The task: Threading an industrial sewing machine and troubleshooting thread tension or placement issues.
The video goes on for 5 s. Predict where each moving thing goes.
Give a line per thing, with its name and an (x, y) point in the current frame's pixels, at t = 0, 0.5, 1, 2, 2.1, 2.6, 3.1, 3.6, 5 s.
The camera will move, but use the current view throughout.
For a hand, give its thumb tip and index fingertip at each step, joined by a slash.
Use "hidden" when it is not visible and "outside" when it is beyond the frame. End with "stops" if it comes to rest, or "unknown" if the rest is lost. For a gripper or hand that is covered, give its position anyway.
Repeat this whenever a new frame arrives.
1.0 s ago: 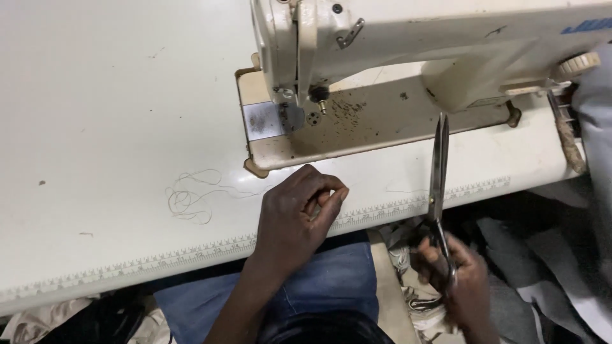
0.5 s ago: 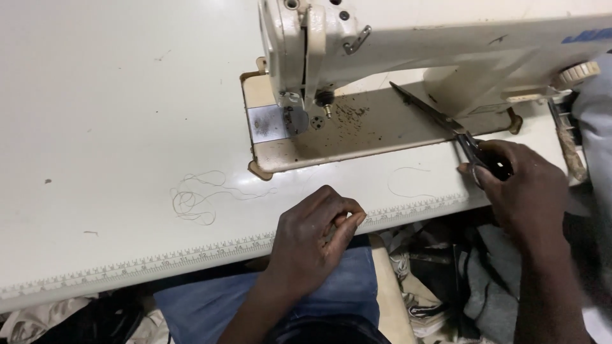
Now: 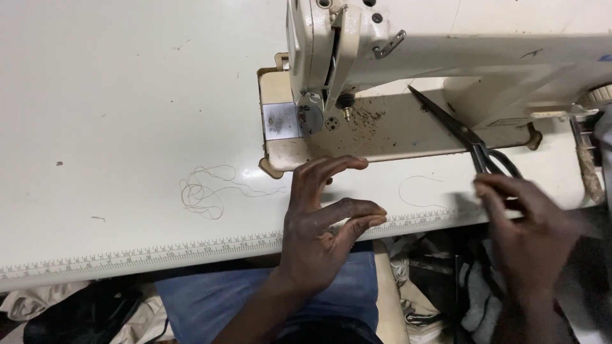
long thin pale sewing thread: (390, 215) (362, 210) (385, 198) (340, 244) (335, 251) (350, 222) (339, 227) (344, 220) (356, 204)
left hand: (381, 215)/(383, 211) (348, 207)/(351, 203) (305, 188)/(305, 186) (311, 221)/(317, 224) (307, 222)/(312, 225) (320, 233)/(322, 233) (328, 230)/(332, 229) (333, 214)/(332, 213) (347, 202)/(345, 202)
right hand: (480, 188)/(476, 180) (352, 237)/(343, 232) (469, 220)/(464, 217) (366, 260)/(365, 254) (358, 273)/(352, 261) (506, 201)/(508, 199) (346, 241)/(345, 226) (357, 221)/(353, 223) (364, 211)/(361, 202)

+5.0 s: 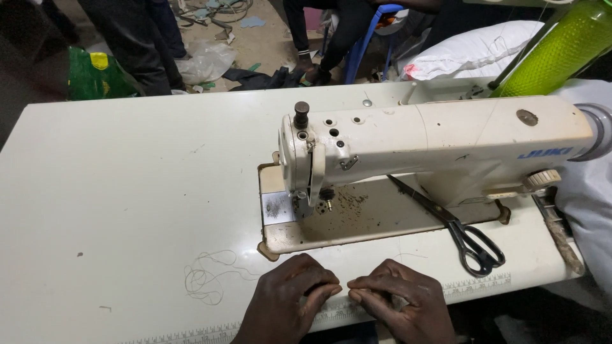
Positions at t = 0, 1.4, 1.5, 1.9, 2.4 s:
long thin pale sewing thread: (345, 287) (350, 257) (350, 260) (337, 249) (381, 201)
left hand: (337, 285)/(335, 286) (346, 257)/(342, 251) (348, 262)/(346, 253) (310, 249)/(305, 241) (188, 205)/(179, 193)
right hand: (354, 293)/(350, 285) (355, 265)/(345, 240) (351, 269)/(346, 252) (363, 248)/(362, 250) (392, 199)/(395, 201)

